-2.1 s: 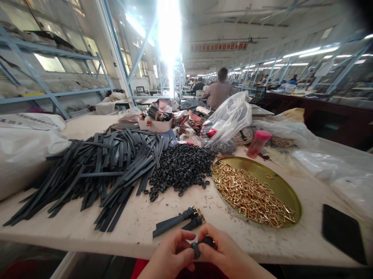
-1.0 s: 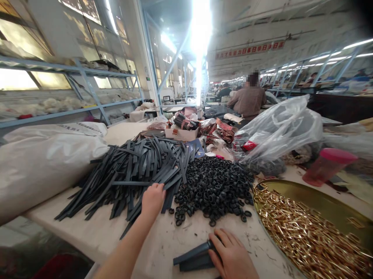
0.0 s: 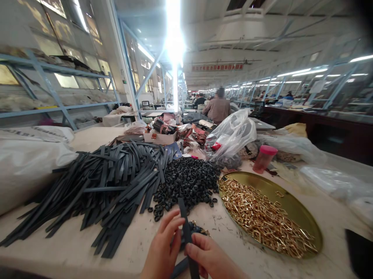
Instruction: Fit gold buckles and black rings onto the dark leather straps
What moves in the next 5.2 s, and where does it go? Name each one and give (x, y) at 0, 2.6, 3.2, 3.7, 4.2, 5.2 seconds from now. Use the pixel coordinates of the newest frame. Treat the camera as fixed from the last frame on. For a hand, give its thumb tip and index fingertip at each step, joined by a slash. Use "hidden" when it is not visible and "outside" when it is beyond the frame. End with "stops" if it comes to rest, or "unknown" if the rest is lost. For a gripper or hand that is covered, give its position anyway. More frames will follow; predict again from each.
dark leather strap: (187, 234) (213, 264) (220, 245) (212, 239) (209, 240) (206, 258)
gold buckle: hidden hidden hidden hidden (219, 244) (212, 245)
right hand: (184, 245)/(187, 254) (218, 257)/(218, 254) (216, 252)/(212, 250) (242, 205)/(239, 208) (220, 254)/(213, 249) (215, 245)/(215, 249)

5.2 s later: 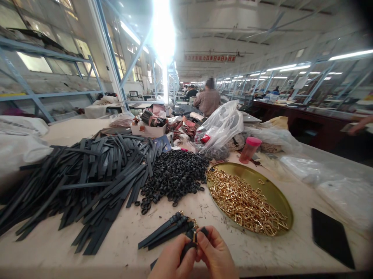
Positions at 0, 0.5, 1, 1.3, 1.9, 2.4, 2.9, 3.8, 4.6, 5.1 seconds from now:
dark leather strap: (189, 247) (193, 246) (198, 256) (189, 233) (187, 212) (189, 245) (184, 256) (186, 262) outside (194, 267)
gold buckle: (195, 235) (191, 245) (193, 260) (188, 231) (192, 212) (189, 244) (190, 250) (204, 245) (208, 257) (211, 264)
left hand: (193, 249)/(197, 257) (196, 248)/(194, 260) (198, 265)/(191, 275) (195, 237)/(190, 234) (188, 212)/(189, 222) (193, 247)/(196, 246) (190, 255)/(186, 247) (195, 265)/(189, 266) outside/(197, 272) outside
right hand: (198, 235)/(198, 238) (199, 234)/(197, 249) (198, 255)/(201, 260) (198, 218)/(196, 233) (197, 201)/(197, 208) (198, 235)/(194, 233) (202, 252)/(194, 251) (198, 253)/(199, 257) outside (198, 260)/(198, 266)

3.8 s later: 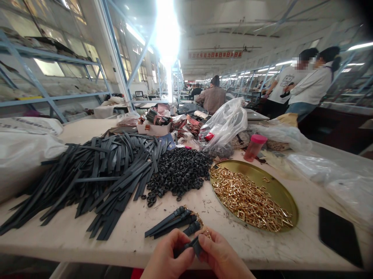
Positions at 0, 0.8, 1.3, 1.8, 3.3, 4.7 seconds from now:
dark leather strap: (188, 247) (196, 270) (196, 253) (193, 255) (196, 265) (190, 266)
gold buckle: (205, 233) (209, 245) (211, 251) (209, 247) (206, 259) hidden
left hand: (196, 250)/(191, 251) (196, 273)/(198, 257) (196, 263)/(195, 273) (195, 264)/(194, 273) (191, 262)/outside (183, 277)/outside
right hand: (199, 239)/(200, 244) (203, 267)/(200, 270) (200, 248)/(200, 253) (198, 243)/(200, 248) (205, 265)/(203, 269) (196, 267)/(195, 272)

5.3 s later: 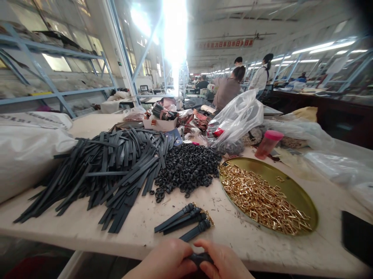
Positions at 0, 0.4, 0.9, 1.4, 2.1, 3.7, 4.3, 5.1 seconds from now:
dark leather strap: (199, 258) (190, 234) (191, 228) (204, 252) (181, 229) hidden hidden (194, 246)
dark leather strap: hidden hidden hidden hidden hidden (181, 208) (188, 208) (174, 223)
left hand: (190, 264)/(191, 272) (187, 246)/(190, 249) (188, 241)/(190, 244) (194, 255)/(194, 261) (151, 183)/(151, 183) (187, 201)/(187, 196) (191, 204)/(196, 200) (170, 216)/(168, 206)
right hand: (204, 265)/(193, 245) (200, 249)/(189, 234) (200, 247)/(191, 234) (206, 257)/(200, 255) (187, 206)/(185, 204) (196, 232)/(184, 223) (216, 170)/(215, 169) (208, 239)/(207, 238)

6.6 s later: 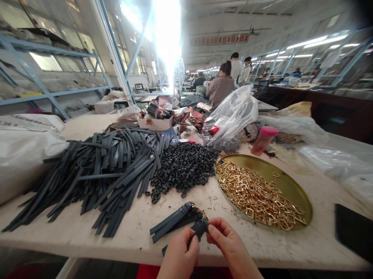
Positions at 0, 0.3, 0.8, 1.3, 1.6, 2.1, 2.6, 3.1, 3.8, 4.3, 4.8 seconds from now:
dark leather strap: (196, 232) (204, 246) (203, 230) (201, 218) (205, 226) (206, 238) (205, 237) (206, 244) (206, 249) (203, 247) (196, 215)
gold buckle: hidden hidden hidden (223, 175) (210, 215) (205, 247) (199, 241) (199, 250) (201, 256) hidden hidden
left hand: (197, 238)/(200, 248) (201, 253)/(206, 265) unknown
right hand: (208, 226)/(208, 228) (210, 245)/(209, 238) (218, 203)/(214, 199) (222, 185)/(220, 186) (216, 217)/(211, 212) (207, 239)/(202, 243) (207, 234)/(205, 243) (205, 248)/(206, 253) (202, 269)/(200, 252) (199, 251)/(205, 250) (209, 182)/(203, 181)

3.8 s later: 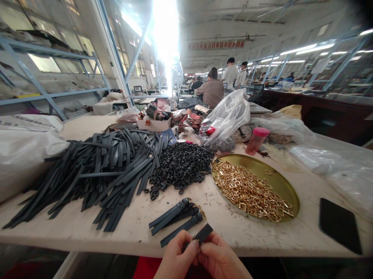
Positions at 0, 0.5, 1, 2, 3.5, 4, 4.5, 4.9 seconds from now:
dark leather strap: (201, 236) (198, 234) (192, 207) (191, 210) (187, 241) (198, 244) (197, 251) (197, 260)
gold buckle: (196, 241) hidden hidden hidden (194, 234) (212, 231) (210, 247) (210, 264)
black ring: hidden hidden (200, 176) (200, 196) stops
black ring: hidden hidden hidden (193, 206) (196, 247) (197, 245) hidden hidden
left hand: (199, 240)/(193, 249) (196, 240)/(186, 246) (193, 208)/(191, 215) (192, 213)/(192, 222) (191, 240)/(187, 236) (200, 253)/(200, 245) (200, 258)/(200, 250) (199, 273)/(205, 257)
right hand: (197, 251)/(195, 237) (194, 237)/(200, 237) (205, 179)/(200, 178) (199, 209)/(197, 205) (198, 243)/(195, 241) (201, 234)/(203, 227) (200, 245)/(199, 250) (201, 260)/(201, 266)

